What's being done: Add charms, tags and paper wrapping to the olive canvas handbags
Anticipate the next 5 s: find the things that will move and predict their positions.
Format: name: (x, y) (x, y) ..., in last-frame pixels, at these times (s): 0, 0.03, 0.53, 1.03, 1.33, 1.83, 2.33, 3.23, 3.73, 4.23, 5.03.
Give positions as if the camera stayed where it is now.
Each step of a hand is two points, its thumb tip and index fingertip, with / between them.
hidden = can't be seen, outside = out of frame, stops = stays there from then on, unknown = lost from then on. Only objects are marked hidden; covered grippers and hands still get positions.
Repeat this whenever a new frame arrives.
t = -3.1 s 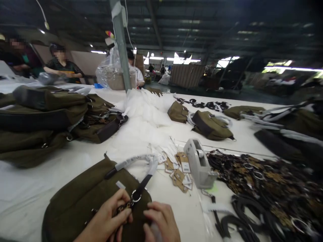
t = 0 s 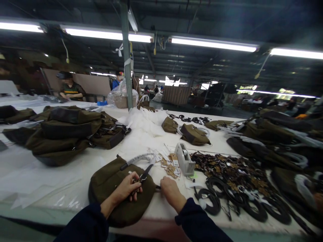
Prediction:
beaded bag charm with metal ring: (136, 182) (136, 182) (134, 183) (134, 183) (133, 184) (132, 182) (132, 183) (140, 189) stops
left hand: (144, 182)/(139, 181) (144, 182)/(139, 181) (141, 185)/(137, 183) (141, 185)/(137, 183) (140, 188)/(137, 183) (138, 186)/(136, 184) (138, 187)/(137, 184) (137, 187)/(140, 184) (137, 184)/(140, 183) stops
right hand: (165, 185)/(162, 185) (164, 184)/(161, 184) (168, 182)/(168, 184) (166, 184)/(163, 185) (167, 183)/(165, 183) (148, 194)/(147, 192) (145, 193)/(144, 192) (143, 181)/(142, 179) (140, 180)/(141, 180) stops

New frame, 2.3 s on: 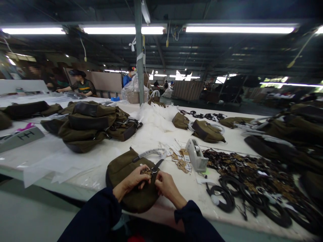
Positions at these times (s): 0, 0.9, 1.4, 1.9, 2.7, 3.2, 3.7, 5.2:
beaded bag charm with metal ring: (146, 173) (153, 179) (154, 180) (153, 178) (153, 180) (153, 179) (152, 179) (149, 176)
left hand: (151, 177)/(150, 174) (150, 177)/(153, 174) (150, 174)/(153, 173) (152, 173)/(152, 172) (151, 174)/(155, 169) (151, 173)/(149, 170) stops
right hand: (157, 183)/(156, 182) (156, 172)/(154, 170) (153, 171)/(153, 171) (154, 169)/(154, 171) (153, 170)/(154, 170) (153, 171)/(154, 174) (152, 174)/(152, 175) (151, 175)/(149, 174)

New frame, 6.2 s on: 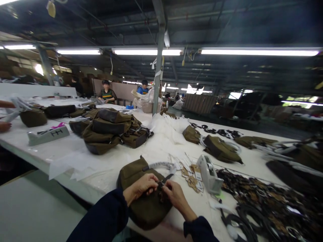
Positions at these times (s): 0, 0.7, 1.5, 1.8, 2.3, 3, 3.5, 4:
beaded bag charm with metal ring: (160, 191) (160, 191) (161, 190) (166, 189) (169, 189) (165, 198) (162, 200) hidden
left hand: (157, 186)/(158, 182) (159, 186)/(159, 182) (158, 183)/(161, 185) (163, 181)/(165, 183) (161, 195)/(164, 195) (163, 186)/(168, 185) (165, 182)/(169, 182) (163, 182)/(166, 182)
right hand: (164, 186)/(166, 190) (164, 187)/(165, 189) (167, 187)/(165, 186) (169, 183)/(166, 181) (170, 179)/(170, 183) (170, 183)/(171, 188) (169, 184)/(168, 183) (169, 183)/(168, 180)

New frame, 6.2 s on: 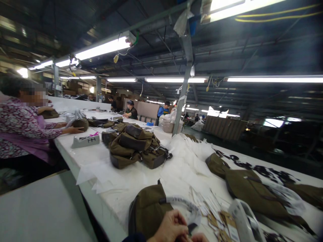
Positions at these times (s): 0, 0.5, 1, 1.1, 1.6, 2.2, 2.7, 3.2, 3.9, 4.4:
left hand: (188, 232)/(186, 224) outside (192, 232)/(190, 235) (193, 232)/(190, 235) (195, 237)/(194, 239) (195, 238)/(193, 240) (194, 239)/(193, 241) (193, 239)/(191, 241) outside (192, 238)/(186, 239)

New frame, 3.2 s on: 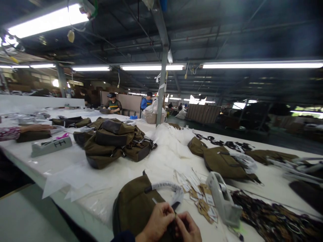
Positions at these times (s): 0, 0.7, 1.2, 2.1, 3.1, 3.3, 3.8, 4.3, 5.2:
beaded bag charm with metal ring: (175, 229) (176, 233) (172, 232) (164, 224) (154, 229) (152, 229) (160, 226) (161, 220) (162, 220)
left hand: (175, 215)/(174, 216) (175, 227)/(170, 229) (174, 214)/(169, 217) (166, 214)/(159, 235) (163, 218)/(157, 227) (161, 215)/(158, 227) (162, 217)/(159, 228) (162, 215)/(160, 227) (163, 213)/(162, 226)

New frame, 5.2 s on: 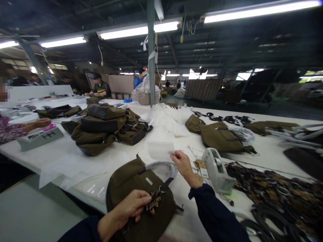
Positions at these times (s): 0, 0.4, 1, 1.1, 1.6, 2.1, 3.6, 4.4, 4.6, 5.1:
beaded bag charm with metal ring: (153, 201) (156, 197) (161, 192) (162, 190) (160, 193) (156, 201) hidden hidden hidden hidden
white wrapping paper sheet: (161, 151) (135, 236) outside outside (142, 211) (138, 226) (137, 207) (138, 200) (136, 200) (132, 205)
left hand: (153, 196)/(154, 205) (157, 196)/(150, 204) (168, 186)/(161, 190) (169, 186)/(161, 190) (168, 189)/(158, 196) (162, 196)/(155, 200) (148, 201)/(150, 201) (151, 204)/(157, 200) (151, 205)/(156, 202) (149, 206)/(154, 205)
right hand: (172, 154)/(171, 150) outside outside outside (142, 229)/(138, 221) (156, 213)/(150, 203) (156, 197)/(154, 198) (155, 196)/(155, 195) (152, 189)/(147, 181) (154, 196)/(153, 197)

